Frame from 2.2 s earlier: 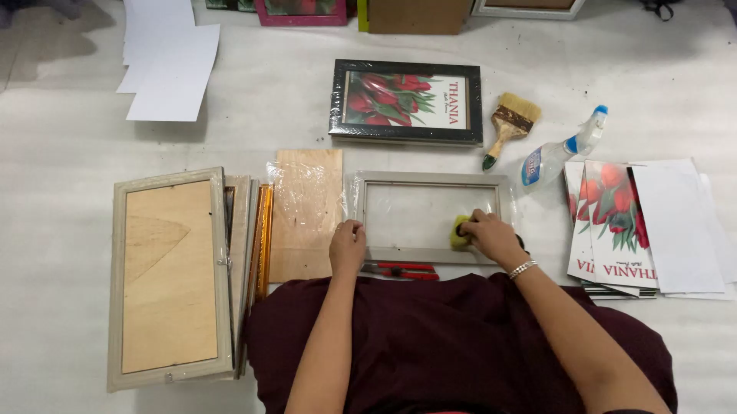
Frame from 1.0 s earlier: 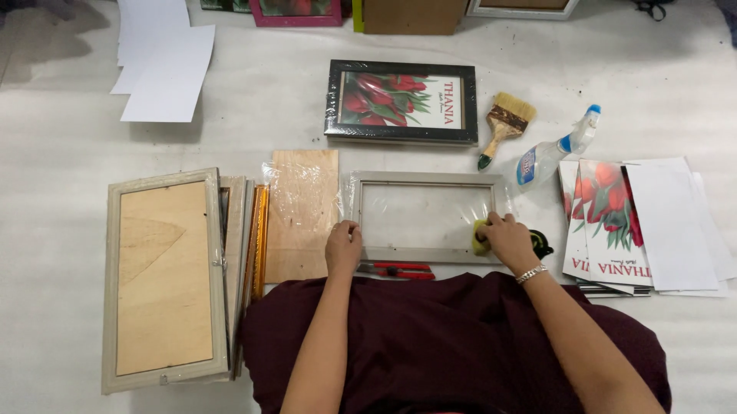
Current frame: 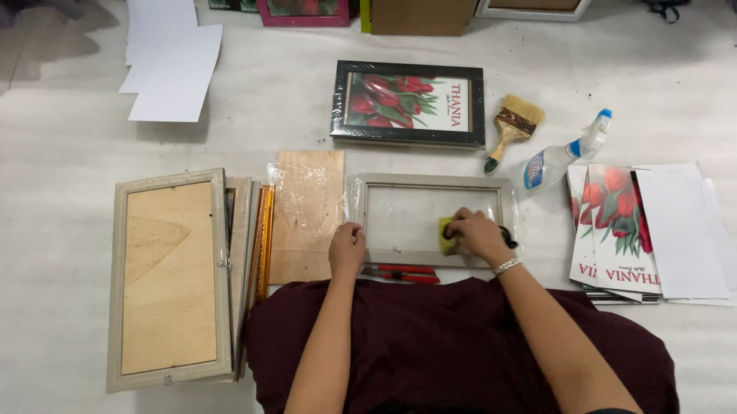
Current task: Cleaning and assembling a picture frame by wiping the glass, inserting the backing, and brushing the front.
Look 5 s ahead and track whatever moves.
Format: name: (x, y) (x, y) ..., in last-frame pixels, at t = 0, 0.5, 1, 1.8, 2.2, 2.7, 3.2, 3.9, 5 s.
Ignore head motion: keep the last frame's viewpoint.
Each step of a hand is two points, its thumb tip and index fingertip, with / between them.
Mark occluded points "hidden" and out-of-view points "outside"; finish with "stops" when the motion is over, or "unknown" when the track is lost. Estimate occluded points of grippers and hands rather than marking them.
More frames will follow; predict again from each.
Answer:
yellow and black cleaning cloth: (450, 235) (425, 220) (419, 220) (372, 217) (465, 212) (394, 208) (475, 203) (374, 192) (470, 213)
right hand: (463, 236)/(454, 236) (432, 228)/(427, 222) (432, 229)/(421, 224) (384, 227)/(371, 218) (473, 226)/(463, 212) (392, 224)/(392, 209) (474, 219)/(474, 206) (374, 205)/(374, 191) (474, 224)/(470, 213)

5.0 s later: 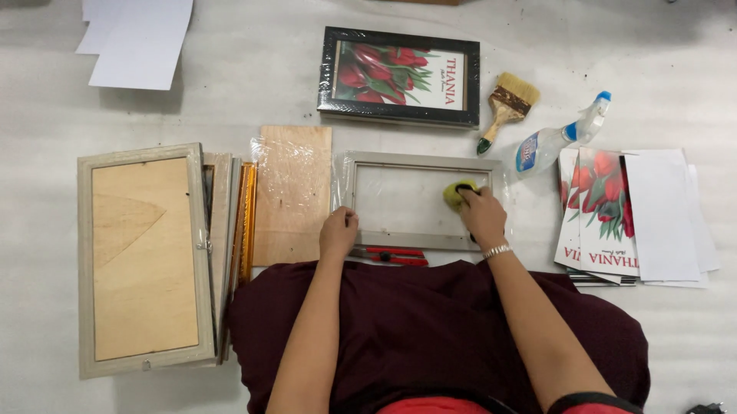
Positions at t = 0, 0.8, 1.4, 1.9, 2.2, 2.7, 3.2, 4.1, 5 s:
yellow and black cleaning cloth: (461, 194) (434, 180) (402, 188) (375, 224) (372, 171) (371, 222) (388, 206) (370, 175) (426, 223)
left hand: (355, 219)/(354, 219) (356, 219)/(355, 219) (356, 220)/(356, 220) (347, 222)/(348, 209) (351, 221)/(348, 207) (363, 221)/(357, 219) (390, 220)/(386, 201) (370, 180)/(374, 171) (420, 229)/(432, 226)
right hand: (465, 205)/(461, 194) (436, 190)/(433, 179) (405, 201)/(401, 194) (382, 232)/(377, 228) (379, 179)/(372, 174) (379, 225)/(374, 207) (456, 275)/(452, 258) (450, 244)/(445, 240) (452, 245)/(445, 241)

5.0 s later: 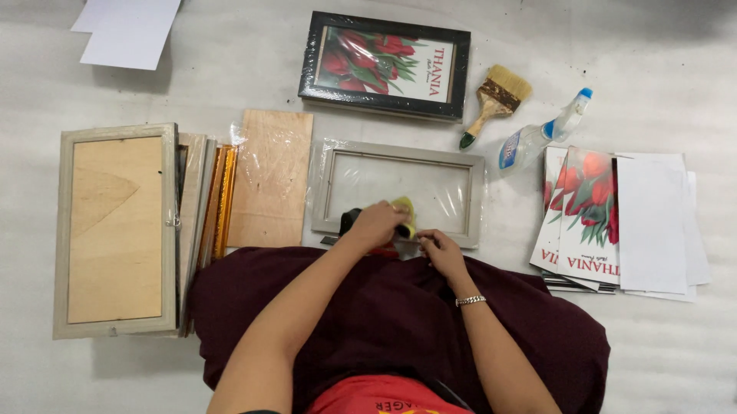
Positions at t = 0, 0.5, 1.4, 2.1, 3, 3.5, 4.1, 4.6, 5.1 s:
yellow and black cleaning cloth: (398, 217) (414, 180) (437, 218) (447, 218) (343, 167) (458, 194) (361, 186) (434, 203) (377, 199)
left hand: (392, 223)/(405, 221) (408, 195)/(422, 188) (430, 224)/(443, 223) (441, 222)/(452, 222) (338, 180)/(346, 161) (458, 199)/(462, 192) (364, 202)/(360, 188) (428, 209)/(435, 205) (374, 208)/(380, 202)
right hand: (424, 241)/(418, 237) (420, 247)/(417, 252) (414, 252)/(422, 257) (426, 257)/(419, 248) (416, 248)/(417, 253) (423, 256)/(427, 257) (414, 246)/(417, 250) (418, 247)/(426, 253) (420, 244)/(421, 244)

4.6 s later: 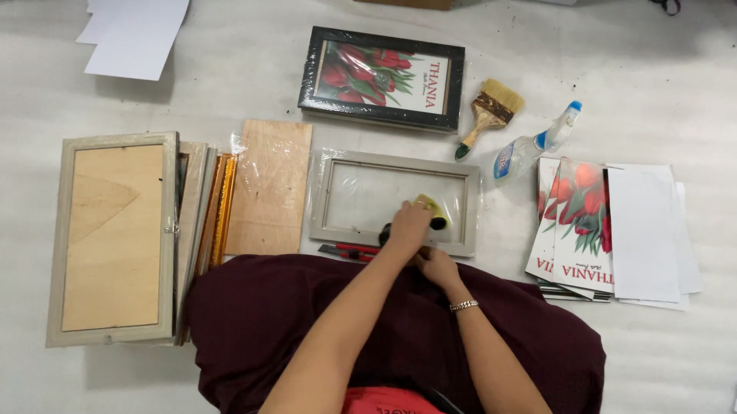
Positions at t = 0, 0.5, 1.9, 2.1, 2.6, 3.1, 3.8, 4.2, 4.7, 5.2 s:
yellow and black cleaning cloth: (428, 213) (372, 209) (429, 223) (358, 217) (425, 216) (366, 204) (445, 195) (361, 186) (440, 193) (380, 182)
left hand: (422, 219)/(430, 214) (369, 218)/(375, 212) (425, 220)/(434, 225) (350, 215)/(356, 209) (420, 216)/(428, 217) (359, 210)/(370, 203) (437, 204)/(449, 196) (352, 200)/(361, 188) (437, 204)/(444, 196) (376, 194)/(386, 177)
right hand: (413, 257)/(421, 263) (415, 254)/(416, 254) (412, 255)/(422, 258) (414, 253)/(417, 257) (418, 255)/(421, 255) (416, 252)/(418, 257) (489, 227)/(503, 218) (483, 208)/(491, 201) (505, 210)/(496, 193) (504, 212)/(491, 190)

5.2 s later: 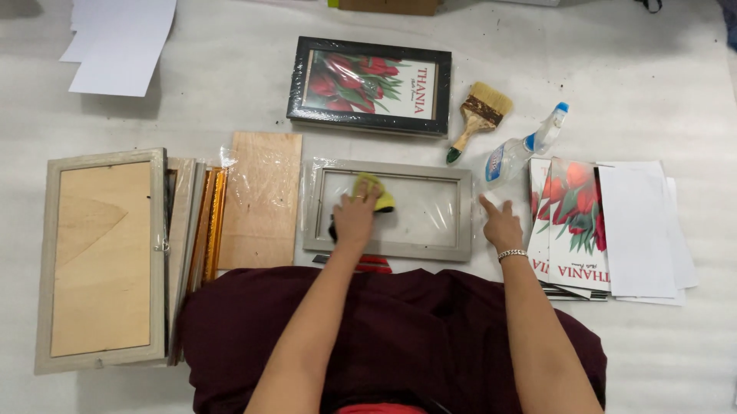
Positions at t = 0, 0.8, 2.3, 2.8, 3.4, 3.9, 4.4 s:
yellow and black cleaning cloth: (371, 194) (398, 216) (446, 234) (340, 221) (457, 244) (340, 213) (453, 212)
left hand: (367, 206)/(377, 189) (389, 229)/(404, 214) (445, 225)/(448, 229) (327, 220)/(334, 220) (448, 239)/(449, 239) (340, 236)/(337, 211) (449, 224)/(455, 205)
right hand: (497, 219)/(483, 198) (480, 221)/(482, 200) (476, 227)/(481, 209) stops

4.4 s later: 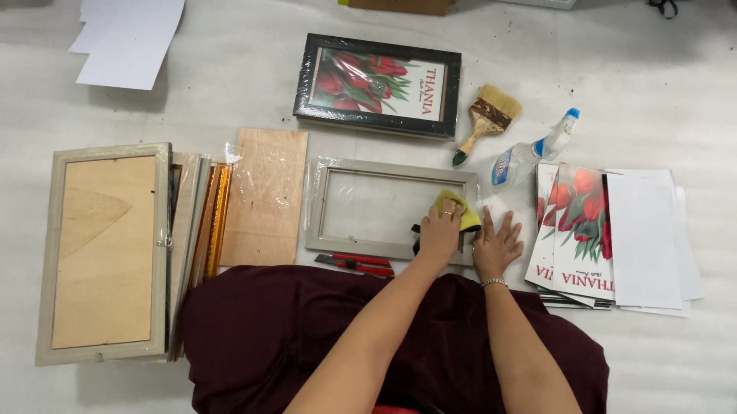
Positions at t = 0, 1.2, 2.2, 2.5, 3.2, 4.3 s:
yellow and black cleaning cloth: (456, 213) (453, 198) (420, 198) (436, 209) (343, 238) (397, 190)
left hand: (451, 225)/(458, 206) (451, 206)/(451, 192) (416, 209)/(418, 195) (429, 213)/(436, 206) (334, 244)/(340, 232) (390, 202)/(395, 184)

